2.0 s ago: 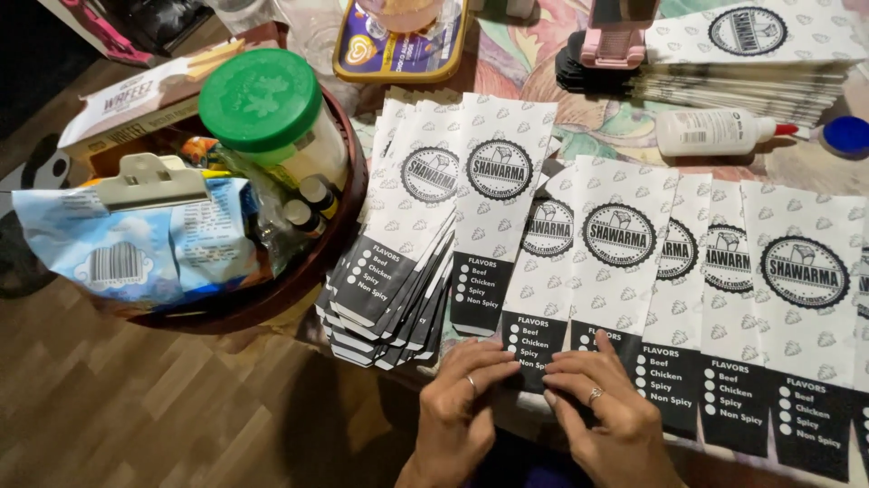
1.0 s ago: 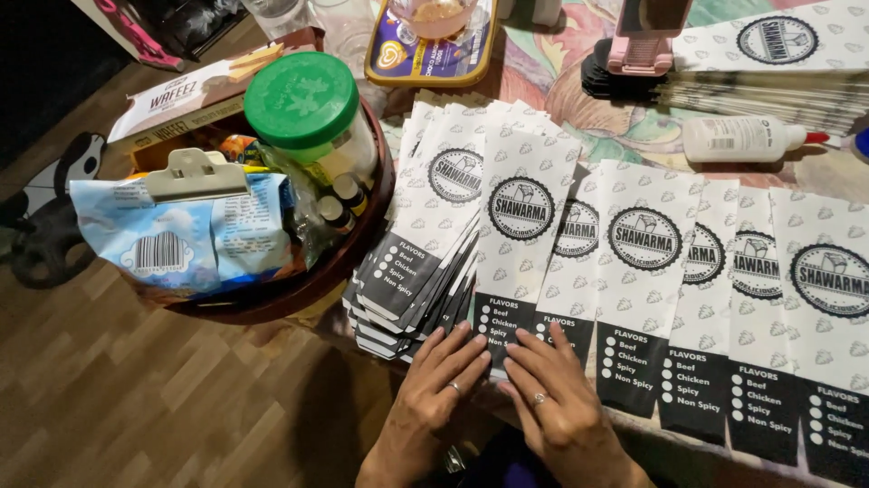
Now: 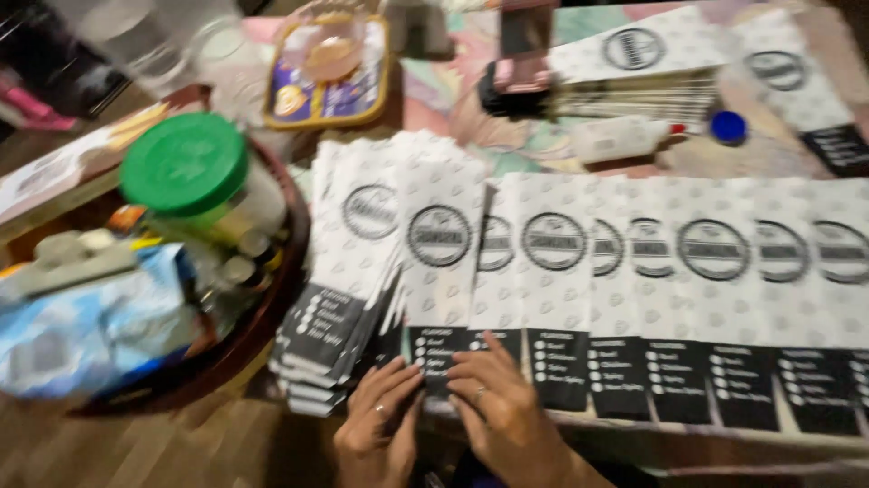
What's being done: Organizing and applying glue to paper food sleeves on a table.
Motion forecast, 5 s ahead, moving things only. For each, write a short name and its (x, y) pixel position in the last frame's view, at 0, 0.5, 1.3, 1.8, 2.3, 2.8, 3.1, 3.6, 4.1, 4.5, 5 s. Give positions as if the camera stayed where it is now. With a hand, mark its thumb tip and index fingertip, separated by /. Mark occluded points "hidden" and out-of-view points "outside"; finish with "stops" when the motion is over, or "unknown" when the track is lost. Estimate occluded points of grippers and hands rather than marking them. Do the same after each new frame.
white glue bottle with red nozzle: (619, 138) (619, 138) (646, 123) outside outside outside outside outside outside outside outside
black-and-white shawarma paper sleeve: (439, 275) (460, 273) stops
left hand: (421, 389)/(423, 378) (415, 406)/(418, 384) (447, 372)/(427, 349) (633, 397)/(660, 347) outside outside outside outside outside outside outside
right hand: (449, 391)/(448, 388) (541, 332)/(536, 306) (635, 151)/(657, 108) outside outside outside outside outside outside outside outside

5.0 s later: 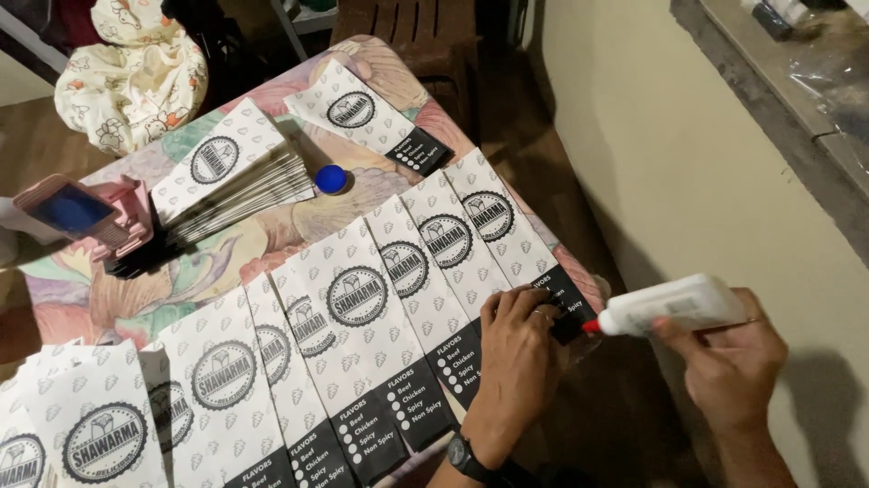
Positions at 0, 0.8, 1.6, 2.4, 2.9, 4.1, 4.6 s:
white glue bottle with red nozzle: (671, 306) (626, 326) (616, 335) (624, 330) (528, 375) (583, 349) (476, 395)
left hand: (558, 341)/(558, 312) (547, 373)/(516, 340) (523, 356)/(517, 345) (473, 391)/(475, 375) (502, 413)/(468, 379) (411, 402)/(407, 402) (439, 450)/(409, 413)
right hand: (661, 319)/(700, 309) (622, 344)/(652, 320) (608, 350)/(638, 325) (627, 346)/(651, 318) (518, 399)/(534, 356) (584, 367)/(613, 337) (468, 422)/(488, 377)

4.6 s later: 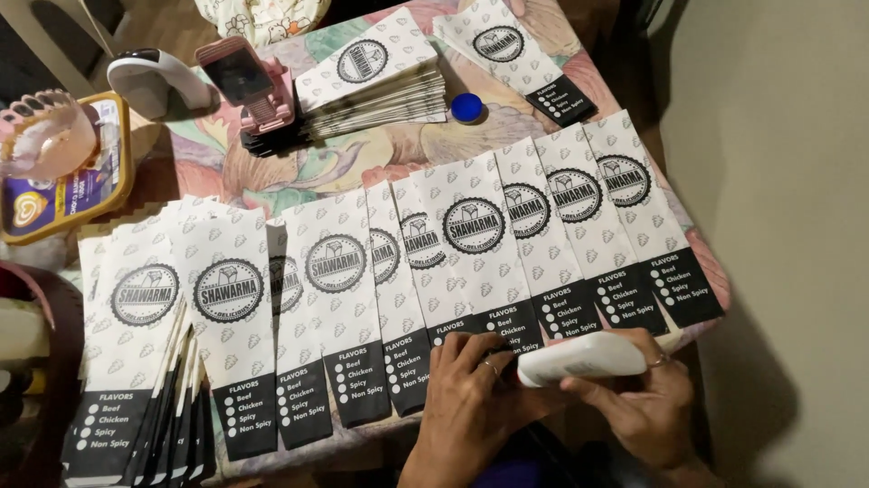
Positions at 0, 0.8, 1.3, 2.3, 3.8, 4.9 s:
white glue bottle with red nozzle: (581, 359) (594, 359) (596, 354) (528, 372) (511, 377) (440, 378)
left hand: (537, 397)/(517, 355) (538, 385)/(512, 352) (460, 384)/(459, 370) (447, 397)/(455, 370) (409, 410)/(399, 399) (366, 429)/(352, 394)
right hand: (566, 381)/(599, 345) (585, 378)/(620, 346) (587, 373)/(618, 339) (514, 393)/(542, 363) (498, 400)/(533, 371) (434, 402)/(456, 365)

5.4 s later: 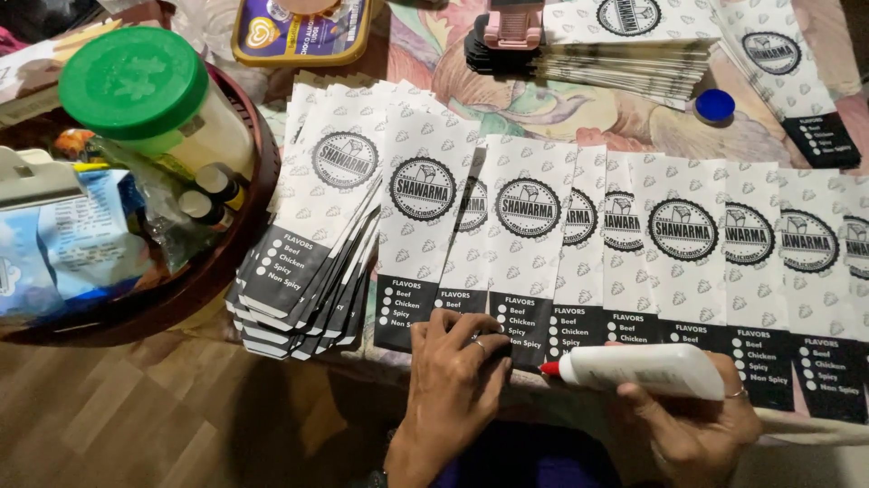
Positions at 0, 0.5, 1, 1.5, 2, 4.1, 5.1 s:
white glue bottle with red nozzle: (638, 370) (598, 369) (566, 359) (499, 352) (525, 357) (477, 337) (636, 98)
left hand: (508, 360)/(507, 341) (490, 359)/(503, 340) (440, 352)/(433, 339) (435, 376)/(434, 341) (440, 355)/(435, 343) (382, 347)/(390, 328) (544, 358)/(546, 344)
right hand: (623, 383)/(666, 370) (578, 387)/(620, 365) (553, 376)/(594, 356) (490, 377)/(521, 340) (516, 374)/(555, 343) (431, 344)/(433, 315) (635, 95)/(626, 68)

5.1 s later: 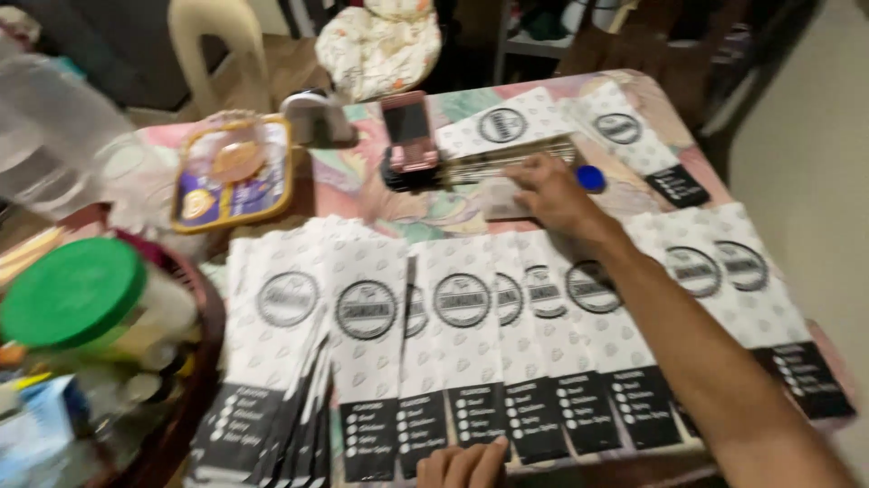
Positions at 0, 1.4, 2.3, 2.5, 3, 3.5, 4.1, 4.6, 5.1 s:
left hand: (504, 453)/(503, 437) (842, 425)/(843, 411) (813, 414)/(823, 406) (829, 420)/(826, 399) (834, 418)/(810, 396) (836, 450)/(837, 424) (774, 440)/(774, 429) (762, 425)/(756, 420) (774, 421)/(765, 410)
right hand: (517, 194)/(504, 174) (863, 428)/(863, 411) (831, 400)/(864, 391) (834, 399)/(861, 398) (844, 396)/(854, 387) outside (811, 443)/(801, 425) (805, 418)/(825, 418) (810, 408)/(813, 407)

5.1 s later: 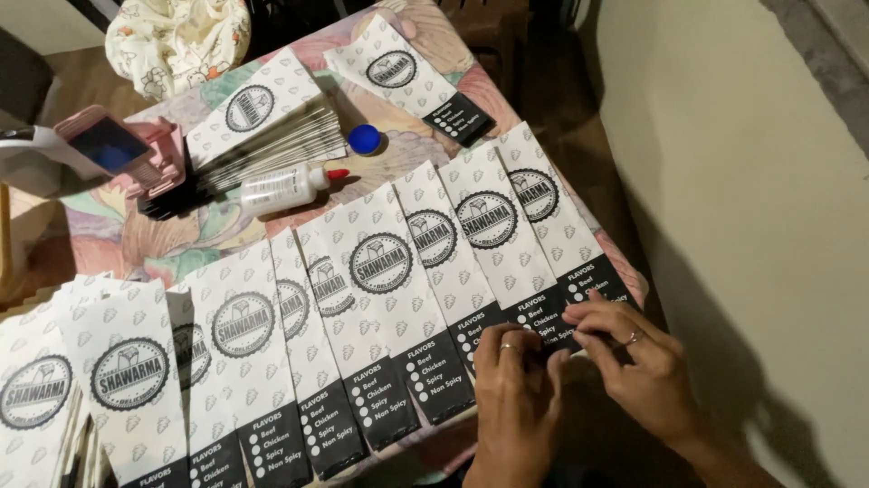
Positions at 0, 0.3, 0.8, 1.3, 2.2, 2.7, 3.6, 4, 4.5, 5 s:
left hand: (549, 354)/(541, 345) (534, 364)/(543, 344) (545, 396)/(544, 372) (497, 403)/(494, 380) (479, 383)/(476, 370) (497, 395)/(483, 360) (444, 431)/(440, 425) (436, 408)/(425, 408) (428, 420)/(425, 392) (421, 441)/(422, 416)
right hand: (577, 331)/(575, 331) (569, 330)/(570, 326) (587, 340)/(557, 336) (545, 383)/(524, 368) (512, 368)/(514, 346) (527, 353)/(512, 348) (492, 410)/(473, 394) (463, 398)/(466, 392) (458, 394)/(451, 378) (466, 386)/(444, 380)

